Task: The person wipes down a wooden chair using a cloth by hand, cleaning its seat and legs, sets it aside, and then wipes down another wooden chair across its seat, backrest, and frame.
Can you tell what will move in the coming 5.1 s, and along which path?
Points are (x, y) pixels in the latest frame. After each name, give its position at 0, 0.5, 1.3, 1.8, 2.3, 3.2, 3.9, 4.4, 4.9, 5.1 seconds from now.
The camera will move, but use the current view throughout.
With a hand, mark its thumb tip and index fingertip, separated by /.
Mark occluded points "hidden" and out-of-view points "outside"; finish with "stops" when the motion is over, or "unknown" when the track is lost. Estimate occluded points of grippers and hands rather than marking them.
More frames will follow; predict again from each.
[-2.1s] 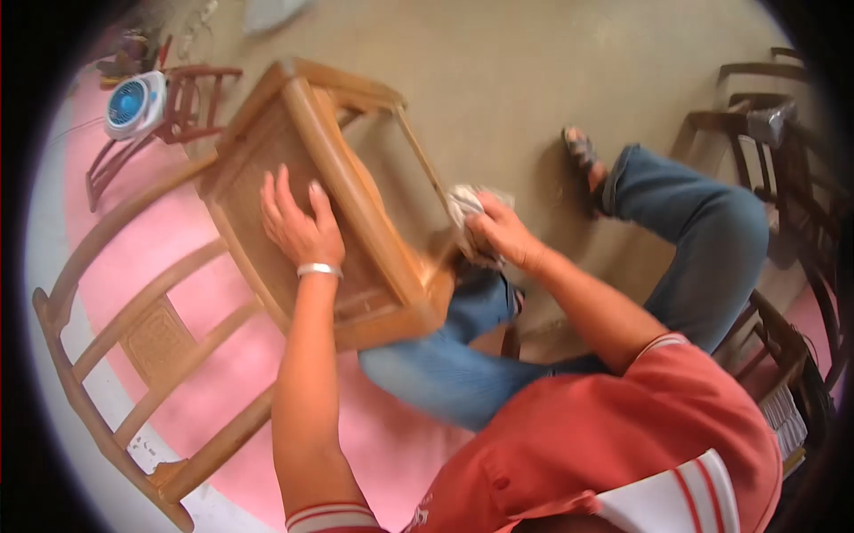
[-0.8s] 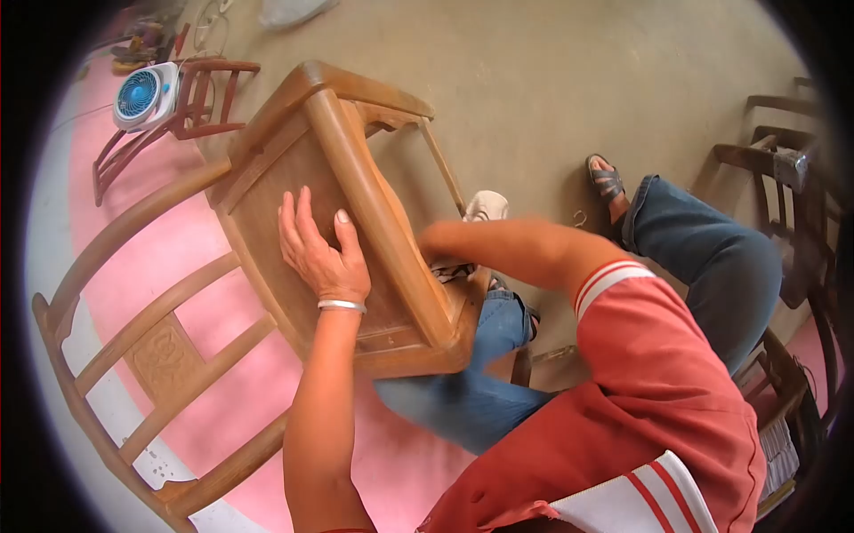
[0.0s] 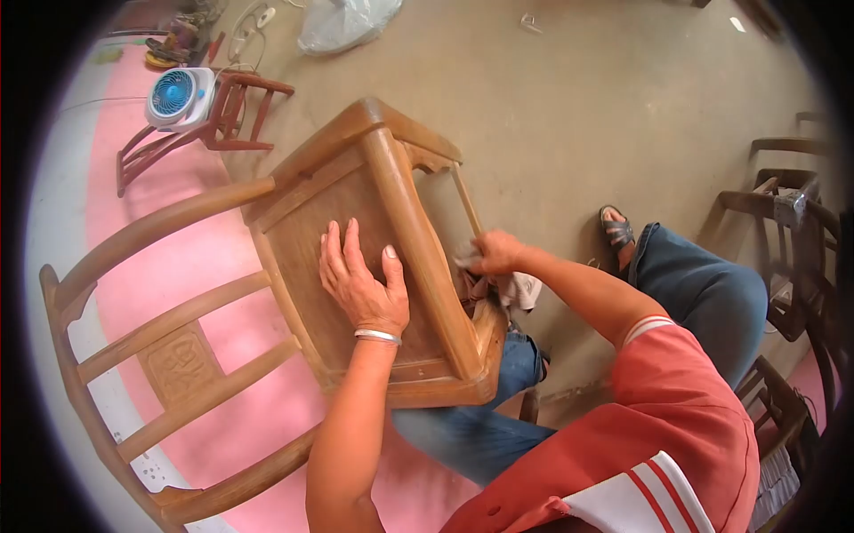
light brown wooden chair: (300, 266) (302, 281) (305, 301) (288, 318) stops
beige plaid cloth: (504, 280) (447, 155) (402, 304) (317, 347) (324, 228) (349, 275) (295, 202) (317, 202) (296, 162) (319, 175)
left hand: (389, 248)/(354, 221) (387, 253)/(349, 224) (388, 303)/(370, 267) (319, 377)/(266, 361) (324, 241)/(274, 216) (344, 322)/(326, 285) (254, 195)/(239, 191) (332, 227)/(283, 226) (313, 142)/(281, 135) (336, 190)/(305, 183)
right hand: (471, 265)/(469, 250) (444, 91)/(445, 106) (347, 260)/(353, 263) (388, 310)/(412, 277) (476, 274)/(478, 265) (489, 295)/(492, 285) (497, 293)/(503, 282) (464, 311)/(472, 297) (476, 297)/(482, 285) (478, 296)/(482, 283)

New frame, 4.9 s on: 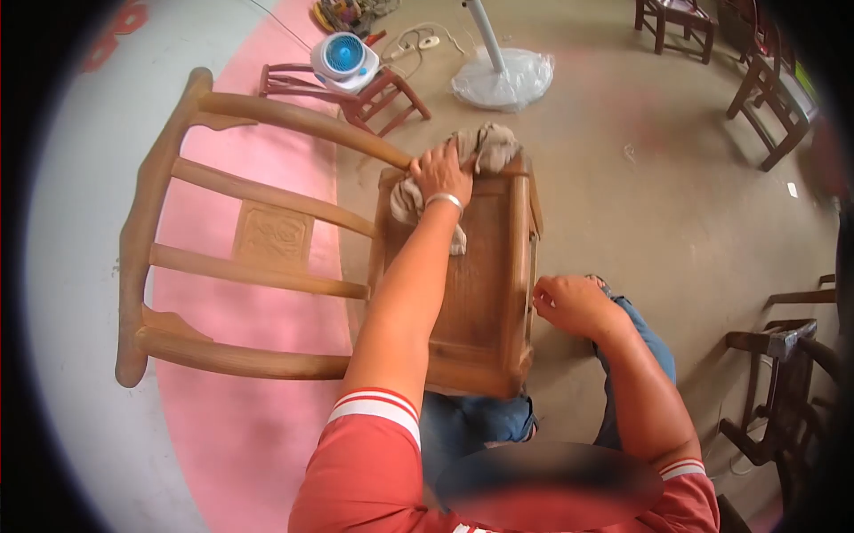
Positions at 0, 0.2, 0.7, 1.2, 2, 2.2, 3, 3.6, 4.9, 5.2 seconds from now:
light brown wooden chair: (380, 260) (380, 260) (380, 260) (380, 260) (380, 260) (380, 260) (380, 260) (354, 254) (318, 299) (308, 292)
beige plaid cloth: (454, 167) (466, 183) (428, 255) (433, 226) (464, 288) (451, 230) (451, 308) (200, 280) (273, 174) (227, 121)
left hand: (473, 161)/(454, 143) (473, 199)/(453, 183) (399, 281)/(392, 267) (397, 222)/(397, 198) (505, 310)/(483, 316) (454, 224)/(435, 224) (375, 392)/(349, 374) (177, 333)/(185, 328) stops
right hand: (541, 303)/(545, 301) (543, 303)/(545, 300) (539, 306)/(541, 305) (538, 303)/(541, 303) (517, 290)/(517, 288) (529, 288)/(529, 287) (470, 339)/(474, 293) (214, 290)/(195, 256) (278, 151)/(267, 110) (207, 104)/(214, 71)

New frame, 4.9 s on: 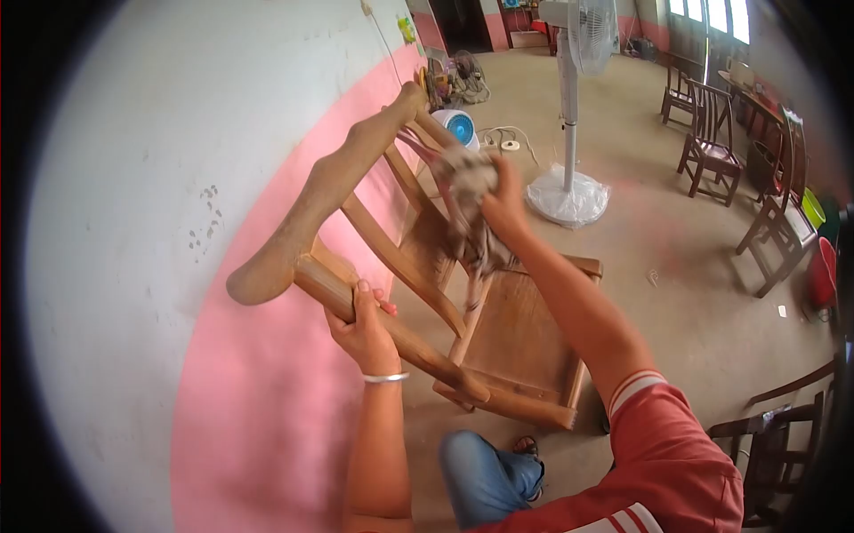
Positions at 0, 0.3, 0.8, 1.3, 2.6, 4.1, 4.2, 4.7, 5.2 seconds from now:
light brown wooden chair: (460, 313) (466, 302) (470, 304) (477, 344) (483, 315) (601, 335) (596, 325) (591, 323) (646, 315)
beige plaid cloth: (470, 207) (438, 146) (527, 283) (541, 390) (307, 284) (711, 234) (709, 255) (638, 360) (608, 262)
left hand: (362, 283)/(355, 283) (363, 283)/(359, 287) (362, 283)/(357, 284) (512, 432)/(497, 411) (307, 192)/(303, 212) (636, 402)/(634, 394) (626, 427)/(629, 419) (671, 344)/(669, 337) (680, 275)/(667, 250)
right hand: (482, 193)/(489, 161) (432, 122)/(446, 102) (535, 299)/(535, 277) (546, 377)/(563, 365) (398, 367)/(415, 349) (738, 371)/(708, 316) (736, 351)/(709, 315) (751, 365)/(705, 339) (776, 359)/(734, 339)

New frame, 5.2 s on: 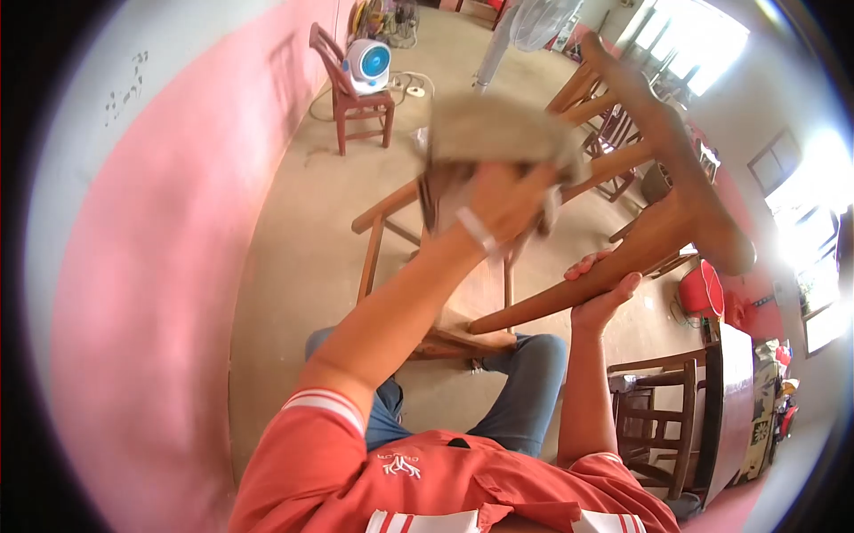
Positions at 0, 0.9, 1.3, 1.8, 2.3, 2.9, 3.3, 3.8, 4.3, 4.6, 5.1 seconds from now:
light brown wooden chair: (514, 233) (555, 197) (523, 240) (515, 241) (512, 245) (502, 256) (507, 250) (515, 238) (553, 252) (448, 214) (354, 213)
beige plaid cloth: (491, 149) (586, 111) (499, 207) (470, 185) (407, 194) (368, 287) (453, 289) (471, 225) (370, 334) (201, 345) (262, 426)
left hand: (553, 168)/(545, 155) (618, 111)/(604, 96) (504, 202)/(491, 190) (479, 165)/(466, 161) (401, 192)/(396, 178) (361, 296)/(360, 276) (485, 315)/(487, 292) (477, 219)/(471, 204) (331, 319)/(348, 301) (140, 372)/(149, 322) (204, 416)/(218, 397)
right hand: (644, 275)/(600, 257) (647, 276)/(602, 259) (651, 336)/(612, 311) (654, 339)/(622, 313) (653, 329)/(620, 309) (653, 343)/(623, 314) (655, 343)/(621, 314) (654, 338)/(619, 311) (593, 289)/(561, 265) (338, 189)/(353, 184) (210, 187)/(238, 186)

